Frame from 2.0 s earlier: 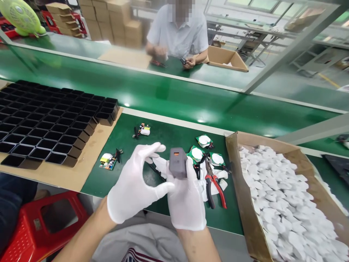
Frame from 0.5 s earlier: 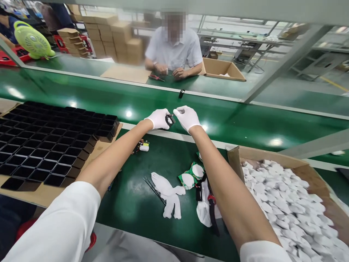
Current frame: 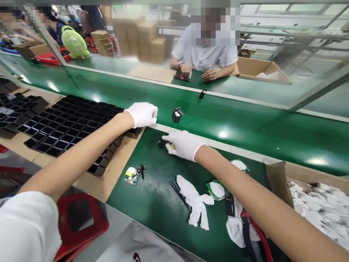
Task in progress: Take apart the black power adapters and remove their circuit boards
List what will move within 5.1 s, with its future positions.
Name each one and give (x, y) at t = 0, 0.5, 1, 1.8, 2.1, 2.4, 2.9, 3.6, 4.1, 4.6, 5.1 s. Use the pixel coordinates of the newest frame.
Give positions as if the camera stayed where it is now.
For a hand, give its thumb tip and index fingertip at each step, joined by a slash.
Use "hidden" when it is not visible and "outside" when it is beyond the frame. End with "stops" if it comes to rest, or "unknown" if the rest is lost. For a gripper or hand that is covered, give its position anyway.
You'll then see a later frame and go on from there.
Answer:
black adapter housing: hidden (139, 127) (169, 170) (168, 176) (166, 176) (170, 184) (187, 221) (172, 191) (157, 195) (157, 199) (191, 155)
green circuit board with white pad and plug: (227, 184) (227, 184) (227, 184) (201, 171) (196, 166) (196, 166) (196, 166) (196, 166) (196, 166) (196, 166) (213, 162)
green circuit board with white pad: (239, 167) (239, 167) (239, 167) (239, 167) (239, 167) (227, 161) (192, 145) stops
green circuit board with white pad: (255, 196) (255, 196) (255, 196) (255, 196) (249, 193) (243, 190) (234, 185) (214, 162) stops
red and black pliers: (252, 229) (252, 229) (252, 229) (252, 229) (252, 229) (252, 229) (252, 229) (246, 215) (254, 205) (260, 207) (260, 207)
loose white glove: (194, 201) (194, 201) (194, 201) (194, 201) (194, 201) (194, 201) (194, 201) (218, 208) (232, 191) (240, 192) (240, 192)
loose white glove: (238, 227) (238, 227) (238, 227) (238, 227) (238, 227) (238, 227) (238, 227) (235, 218) (247, 202) (263, 201) (263, 201)
left hand: (154, 121)/(153, 120) (142, 141)/(144, 142) (172, 176)/(168, 177) (170, 178)/(168, 164) (168, 176)/(168, 168) (173, 184)/(175, 178) (186, 228)/(191, 217) (173, 194)/(168, 185) (158, 197)/(152, 188) (161, 201)/(152, 197) (208, 163)/(199, 153)
right hand: (169, 147)/(162, 142) (165, 147)/(176, 144) (172, 153)/(184, 147) (197, 178)/(198, 164) (229, 178)/(249, 173) (227, 170)/(233, 161) (228, 184)/(235, 175) (218, 212)/(235, 199) (227, 205)/(237, 194) (208, 195)/(207, 186) (214, 165)/(209, 151)

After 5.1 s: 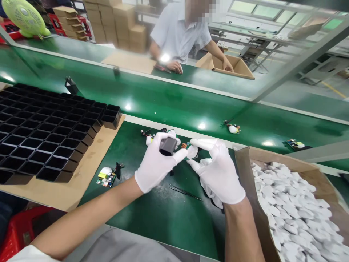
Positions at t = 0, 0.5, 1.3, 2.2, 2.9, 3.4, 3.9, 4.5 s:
black adapter housing: (168, 146) (161, 144) (161, 143) (165, 152) (165, 166) (167, 162) (164, 153) (146, 133)
green circuit board with white pad and plug: (190, 151) (181, 147) (171, 152) (183, 154) (174, 163) (221, 143) (198, 143) (179, 143)
circuit board with black plug cap: (295, 145) (295, 145) (295, 145) (295, 145) (295, 145) (295, 145) (226, 125) (172, 144)
left hand: (184, 153)/(176, 143) (173, 143)/(167, 136) (167, 148)/(167, 136) (177, 159)/(175, 144) (174, 152)/(173, 150) (179, 146)/(176, 151) (176, 141)/(173, 145) (157, 137)/(152, 125)
right hand: (190, 154)/(186, 141) (180, 156)/(190, 155) (170, 152)/(174, 146) (206, 142)/(170, 143) (163, 174)/(170, 151) (225, 135)/(212, 137) (217, 119)/(222, 117) (176, 147)/(183, 146)

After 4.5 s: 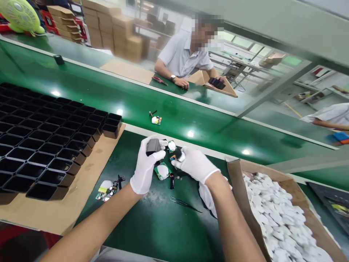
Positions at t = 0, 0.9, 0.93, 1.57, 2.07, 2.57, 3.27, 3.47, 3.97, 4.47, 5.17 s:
black adapter housing: (153, 146) (175, 170) (175, 170) (186, 183) (174, 186) (184, 179) (183, 189) stops
green circuit board with white pad and plug: (179, 155) (206, 173) (207, 176) (220, 187) (217, 183) (214, 179) (208, 188) (205, 189) (200, 188) (200, 188) (195, 188)
circuit board with black plug cap: (174, 156) (172, 164) stops
left hand: (166, 152)/(158, 138) (187, 155)/(178, 159) (187, 155)/(178, 161) (198, 201)/(192, 169) (202, 206)/(175, 181) (194, 195)/(189, 157) (192, 196)/(198, 169) (189, 196)/(197, 169) (198, 196)/(202, 167) (195, 195)/(200, 168) (195, 194)/(197, 169)
right hand: (177, 158)/(183, 157) (210, 180)/(201, 161) (212, 186)/(202, 163) (233, 217)/(218, 170) unknown

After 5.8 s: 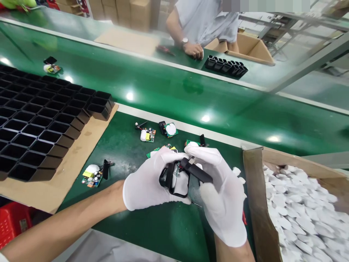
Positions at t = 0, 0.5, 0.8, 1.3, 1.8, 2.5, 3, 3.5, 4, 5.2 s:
black adapter housing: (173, 180) (172, 178) (170, 176) (168, 167) (167, 182) outside outside outside (109, 261) outside
green circuit board with white pad and plug: (181, 182) (179, 181) (177, 179) (175, 169) (177, 183) hidden hidden outside (131, 258) (105, 258)
left hand: (192, 195)/(188, 159) (185, 175)/(190, 165) (185, 181)/(184, 157) (181, 171)/(182, 150) (188, 194)/(177, 158) unknown
right hand: (192, 183)/(188, 153) (194, 176)/(188, 159) (189, 173)/(186, 158) (174, 170)/(181, 146) (172, 210)/(190, 212) outside/(138, 246) outside outside/(114, 247) outside/(126, 221) outside/(99, 246)

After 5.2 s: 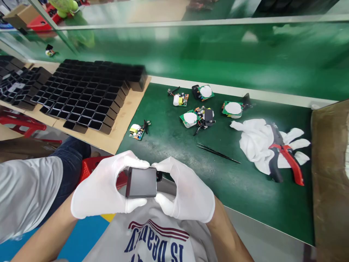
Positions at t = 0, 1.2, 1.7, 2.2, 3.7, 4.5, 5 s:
black adapter housing: (142, 182) (175, 191) (166, 197) (178, 201) (169, 199) stops
green circuit board with white pad and plug: (158, 178) (185, 183) (179, 200) (209, 230) (172, 203) (180, 209) (177, 205)
left hand: (144, 194)/(149, 168) (192, 202)/(182, 176) (178, 219)/(167, 159) (178, 220)/(180, 176) (176, 230)/(177, 177) (177, 223)/(179, 176) (176, 221)/(179, 175)
right hand: (159, 193)/(152, 170) (182, 201)/(181, 181) (169, 228)/(186, 180) outside/(207, 194) (167, 231)/(174, 184) (180, 241)/(188, 186) (173, 239)/(182, 183)

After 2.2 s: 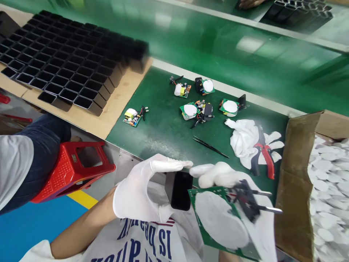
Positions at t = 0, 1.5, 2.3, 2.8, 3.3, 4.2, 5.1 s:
black adapter housing: (179, 190) (169, 188) (171, 189) (171, 187) (169, 187) (172, 186) (176, 169)
green circuit board with white pad and plug: (221, 220) (178, 192) (188, 199) (183, 195) (179, 192) (178, 189) (180, 172)
left hand: (175, 208)/(186, 166) (174, 217)/(182, 167) (174, 211)/(185, 166) (173, 208)/(184, 165) (170, 206)/(182, 165) (178, 206)/(180, 163) (179, 185)/(184, 153)
right hand: (253, 253)/(217, 185) (169, 220)/(183, 173) (187, 230)/(198, 176) (177, 228)/(191, 173) (173, 222)/(186, 173) (168, 206)/(180, 165) unknown

